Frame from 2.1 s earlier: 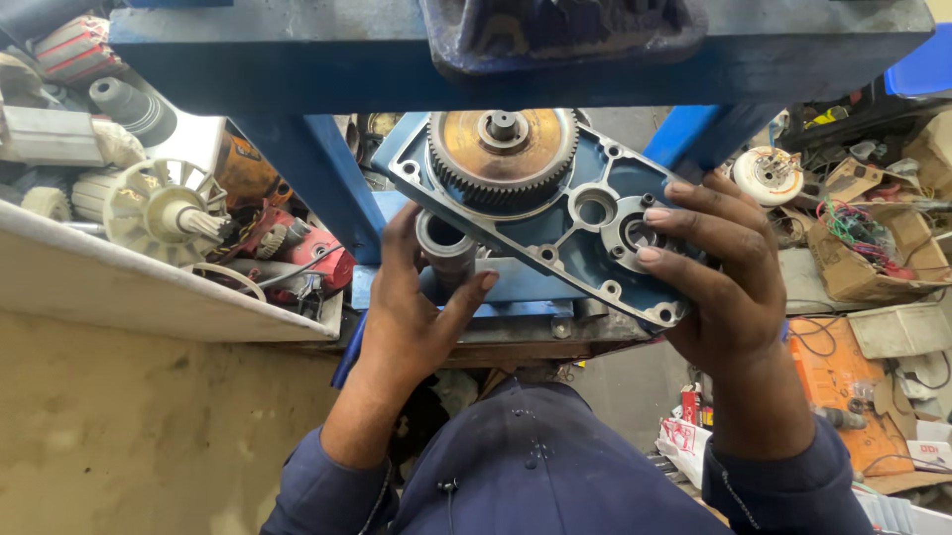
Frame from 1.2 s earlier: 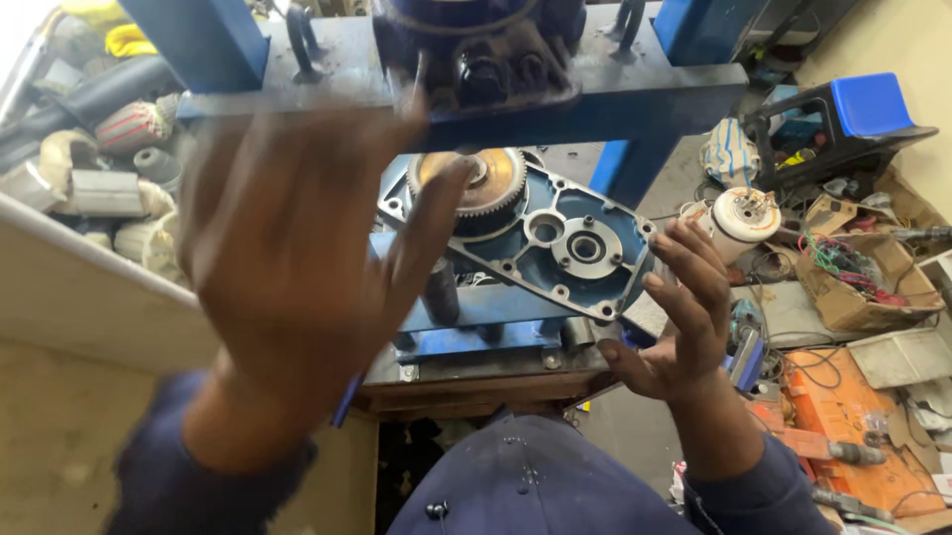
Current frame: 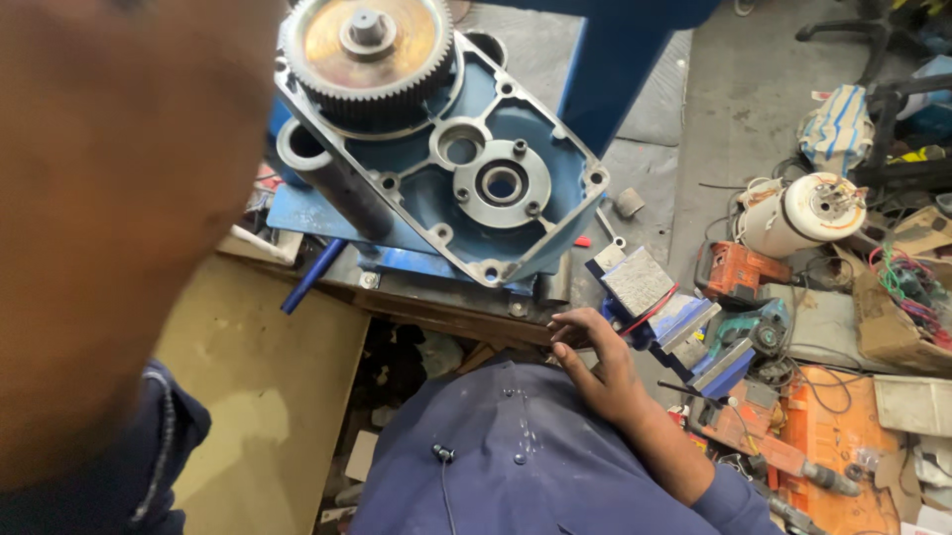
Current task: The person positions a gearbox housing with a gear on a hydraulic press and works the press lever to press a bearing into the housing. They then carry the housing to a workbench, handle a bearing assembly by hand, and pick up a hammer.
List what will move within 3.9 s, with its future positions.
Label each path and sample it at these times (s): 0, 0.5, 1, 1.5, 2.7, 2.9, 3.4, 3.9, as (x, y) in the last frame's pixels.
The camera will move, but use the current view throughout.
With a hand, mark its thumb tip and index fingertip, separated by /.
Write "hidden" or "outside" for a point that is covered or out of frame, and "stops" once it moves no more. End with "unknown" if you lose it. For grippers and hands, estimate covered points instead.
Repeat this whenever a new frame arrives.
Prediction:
left hand: (276, 52)/(236, 20) (375, 189)/(340, 152) (601, 356)/(651, 319) (646, 432)/(696, 410) (449, 325)/(452, 307) (431, 323)/(429, 305) (364, 308)/(366, 293) (248, 276)/(254, 265)
right hand: (557, 347)/(557, 320) (563, 342)/(571, 343) (667, 321)/(614, 296) (759, 253)/(690, 234) (667, 270)/(661, 254) (640, 272)/(636, 262) (688, 245)/(694, 239) (623, 320)/(646, 319)

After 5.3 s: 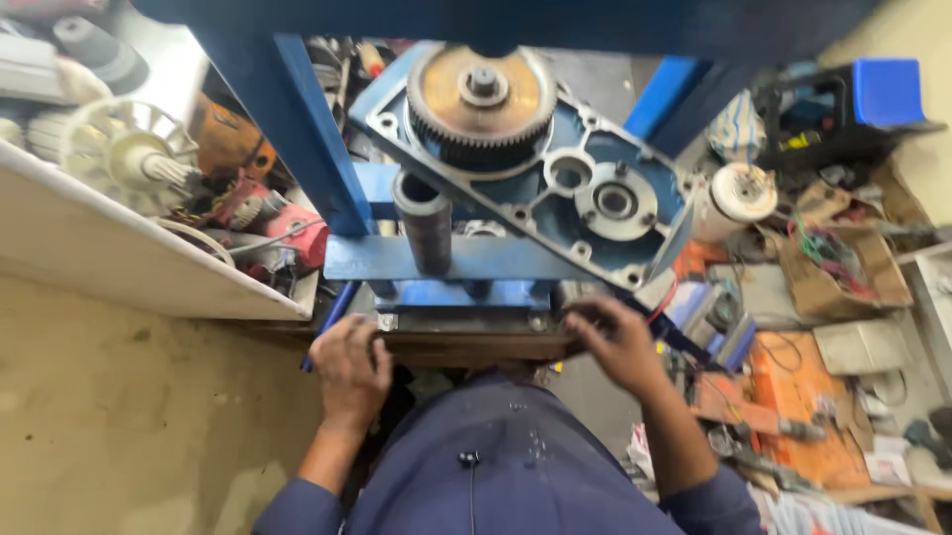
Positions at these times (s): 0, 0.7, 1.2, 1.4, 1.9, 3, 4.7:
blue metal lever rod: (333, 318) (383, 397) (482, 397) (639, 500) hidden hidden hidden
left hand: (384, 332)/(376, 313) (385, 438)/(400, 419) (350, 446)/(344, 431) (349, 433)/(336, 427) (419, 21)/outside (421, 14)/outside (455, 1)/outside
right hand: (572, 320)/(571, 306) (496, 410)/(475, 385) (552, 384)/(575, 315) (781, 521)/(808, 480) unknown

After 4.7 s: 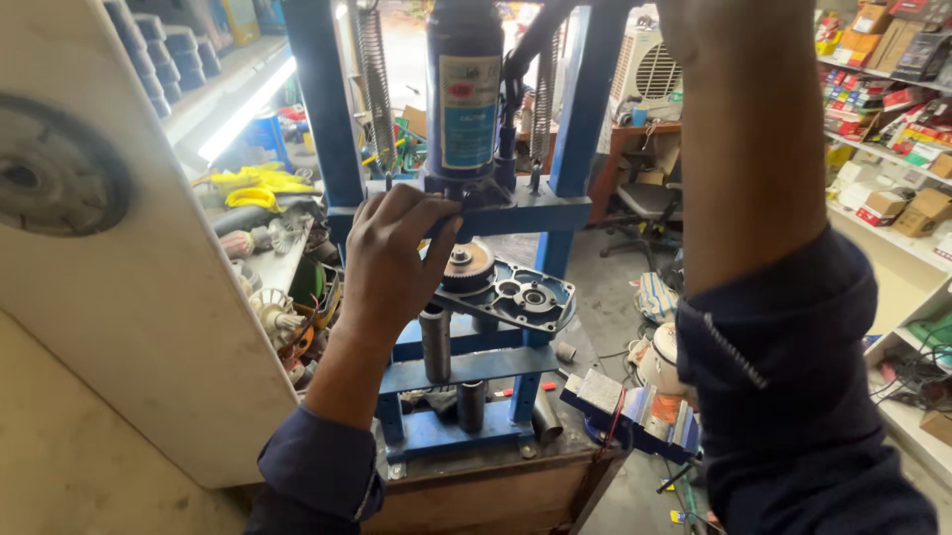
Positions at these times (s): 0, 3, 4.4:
blue metal lever rod: (553, 18) hidden (555, 200)
left hand: (455, 222)/(452, 211) (488, 211)/(468, 217) (420, 243)/(438, 211)
right hand: outside (827, 57)/(754, 71) (737, 296)/(623, 262)

